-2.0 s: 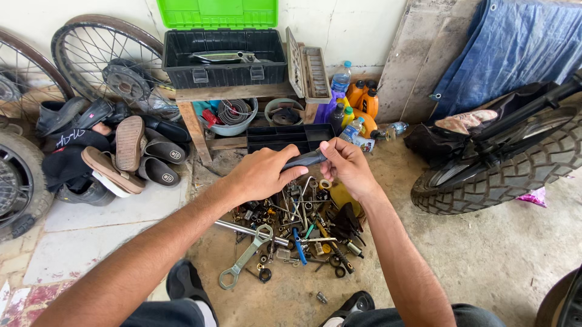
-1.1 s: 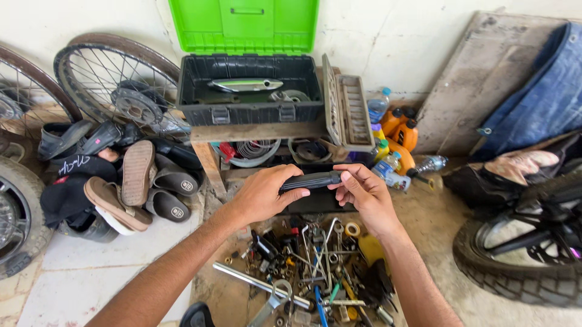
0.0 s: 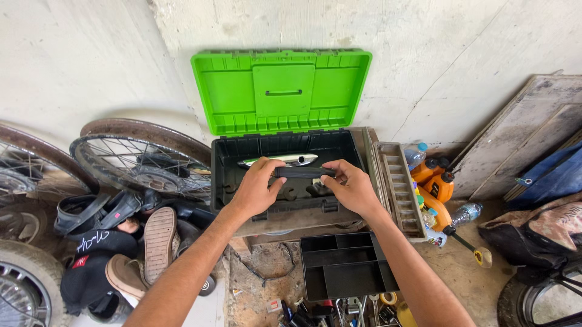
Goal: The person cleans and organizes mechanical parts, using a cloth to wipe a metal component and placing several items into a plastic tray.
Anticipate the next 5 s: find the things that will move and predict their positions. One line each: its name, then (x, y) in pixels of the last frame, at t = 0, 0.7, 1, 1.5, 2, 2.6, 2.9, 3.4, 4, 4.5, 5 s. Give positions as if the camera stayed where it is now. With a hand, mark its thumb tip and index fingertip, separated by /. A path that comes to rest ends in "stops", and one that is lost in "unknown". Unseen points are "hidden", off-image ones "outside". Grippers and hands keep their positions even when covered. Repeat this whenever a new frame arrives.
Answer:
black utility knife: (303, 172) (290, 173) (290, 176) (285, 174) stops
left hand: (285, 179)/(284, 163) (276, 183)/(274, 171) (277, 186)/(275, 173) (283, 180)/(278, 166) (321, 210)/(316, 196) (345, 269)/(338, 255) (352, 297)/(343, 285) outside outside outside outside
right hand: (323, 179)/(326, 168) (308, 179)/(311, 169) (308, 178)/(307, 170) (313, 172)/(321, 166) (353, 199)/(358, 186) (375, 264)/(379, 244) (387, 297)/(389, 273) outside outside outside outside/(376, 324)

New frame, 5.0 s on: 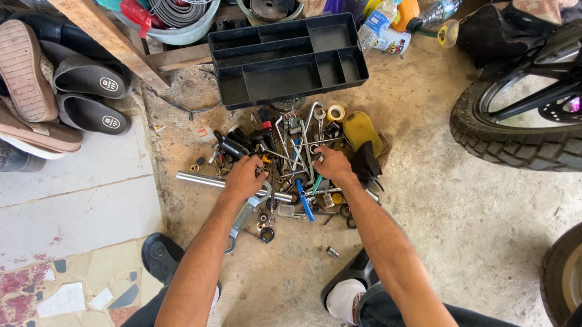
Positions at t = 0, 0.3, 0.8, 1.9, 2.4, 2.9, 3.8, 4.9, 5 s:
silver metal socket: (318, 157) (317, 155) (308, 155) (263, 148) (256, 146) (271, 138) (346, 234) (316, 207) (308, 208)
teal-handled toothbrush: (317, 183) (317, 183) (317, 183) (316, 183) (319, 182) (330, 122) (418, 212) (359, 194) (358, 191)
left hand: (266, 175)/(259, 166) (265, 176)/(258, 168) (269, 160)/(261, 157) (254, 122)/(276, 136) (246, 122)/(268, 134) (247, 94)/(285, 122) (303, 168)/(356, 132) (260, 140)/(308, 149) (253, 139)/(307, 144)
right hand: (315, 165)/(318, 152) (317, 159)/(316, 154) (313, 152)/(315, 148) (315, 177)/(324, 170) (320, 171)/(319, 175) (334, 133)/(317, 136) (416, 207)/(367, 196) (352, 195)/(338, 173) (354, 192)/(336, 171)

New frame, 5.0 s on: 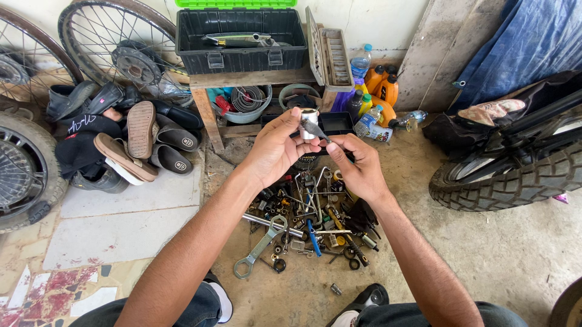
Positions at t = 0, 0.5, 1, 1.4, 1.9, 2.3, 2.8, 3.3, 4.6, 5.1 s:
silver metal socket: (309, 124) (300, 119) (296, 120) (311, 125) (332, 138) (327, 128) (299, 105) (297, 99) (298, 106) (319, 122)
teal-handled toothbrush: (330, 144) (338, 127) (341, 129) (358, 123) (362, 132) (358, 125) (329, 136) (343, 126) (330, 125) (357, 132)
left hand: (295, 109)/(311, 118) (282, 102)/(303, 111) (278, 103)/(301, 114) (321, 135)/(319, 114) (331, 152)/(331, 125) (327, 143)/(317, 123) (300, 120)/(288, 111) (286, 105)/(292, 98) (302, 114)/(294, 108) (314, 127)/(315, 113)
right hand: (330, 148)/(323, 142) (339, 135)/(330, 130) (340, 135)/(334, 132) (346, 129)/(331, 128) (348, 139)/(334, 127) (354, 132)/(342, 115) (332, 143)/(329, 132) (344, 133)/(340, 120) (333, 133)/(331, 124) (353, 121)/(333, 123)

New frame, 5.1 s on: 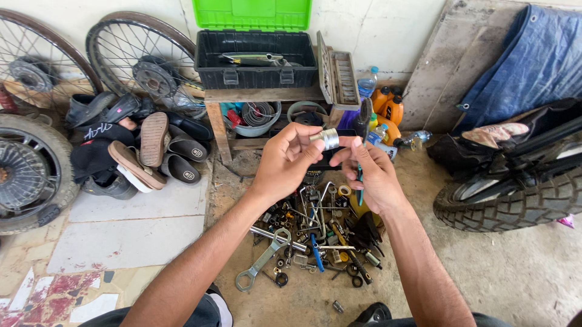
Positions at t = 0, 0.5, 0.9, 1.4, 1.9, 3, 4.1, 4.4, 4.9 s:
silver metal socket: (326, 140) (335, 148) (330, 145) (305, 127) (317, 135) (309, 204) (309, 192) hidden hidden
teal-handled toothbrush: (362, 150) (365, 149) (361, 148) (338, 153) (339, 156) (334, 233) (339, 246) stops
dark wiping cloth: (366, 231) (366, 231) (366, 231) (366, 231) (366, 231) (366, 231) (351, 196) (340, 174) (328, 176)
left hand: (321, 144)/(323, 132) (330, 160)/(327, 147) (331, 159)/(321, 144) (307, 137)/(292, 131) (319, 145)/(308, 139) (308, 206)/(307, 198) (311, 182)/(314, 184) (333, 173)/(322, 170) (319, 161)/(316, 165)
right hand: (358, 140)/(339, 141) (351, 149)/(339, 132) (348, 148)/(339, 132) (333, 156)/(330, 154) (337, 159)/(334, 150) (333, 231)/(338, 228) (359, 194)/(363, 189) (355, 171)/(343, 164) (337, 187)/(331, 168)

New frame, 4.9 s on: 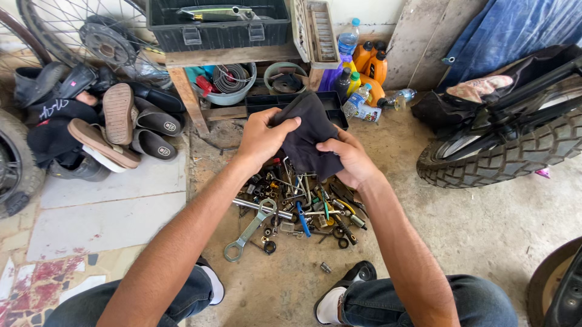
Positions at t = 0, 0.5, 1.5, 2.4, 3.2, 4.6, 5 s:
silver metal socket: hidden hidden (288, 153) (325, 126) (308, 110) (311, 115) (314, 115)
dark wiping cloth: (309, 134) (315, 157) (329, 144) (344, 131) (313, 145) (325, 134) (323, 140)
left hand: (299, 119)/(296, 124) (301, 160)/(283, 154) (304, 133)/(303, 138) (328, 129)/(332, 113) (298, 114)/(312, 105) (310, 122)/(317, 101) (312, 120)/(322, 104)
right hand: (319, 146)/(313, 127) (338, 160)/(327, 142) (330, 136)/(326, 127) (334, 129)/(348, 102) (297, 155)/(311, 129) (318, 138)/(339, 99) (311, 147)/(325, 115)

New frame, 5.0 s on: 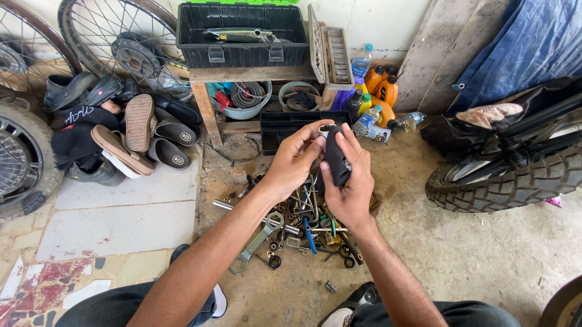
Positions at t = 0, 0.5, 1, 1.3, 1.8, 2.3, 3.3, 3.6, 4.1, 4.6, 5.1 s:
silver metal socket: (326, 134) (328, 133) (319, 128) (318, 142) (321, 143) (321, 140) (307, 133) (321, 145) (329, 153) (340, 141) (340, 152)
dark wiping cloth: (335, 158) (348, 145) (321, 158) (334, 152) (342, 152) (331, 164) (336, 146) (333, 155) (345, 167) (355, 153) (354, 160)
left hand: (324, 139)/(334, 124) (335, 144)/(334, 122) (309, 131)/(325, 125) (318, 141)/(328, 133) (327, 150)/(326, 134) (314, 148)/(320, 126) (307, 124)/(305, 136) (311, 135)/(312, 145) (338, 159)/(327, 145) (343, 131)/(337, 144) (345, 161)/(343, 144)
right hand: (323, 164)/(337, 134) (340, 141)/(346, 116) (312, 163)/(321, 140) (322, 152)/(333, 124) (337, 149)/(340, 125) (333, 157)/(332, 145) (327, 158)/(340, 135) (320, 167)/(337, 137) (341, 152)/(341, 137) (344, 157)/(355, 139) (357, 147)/(359, 136)

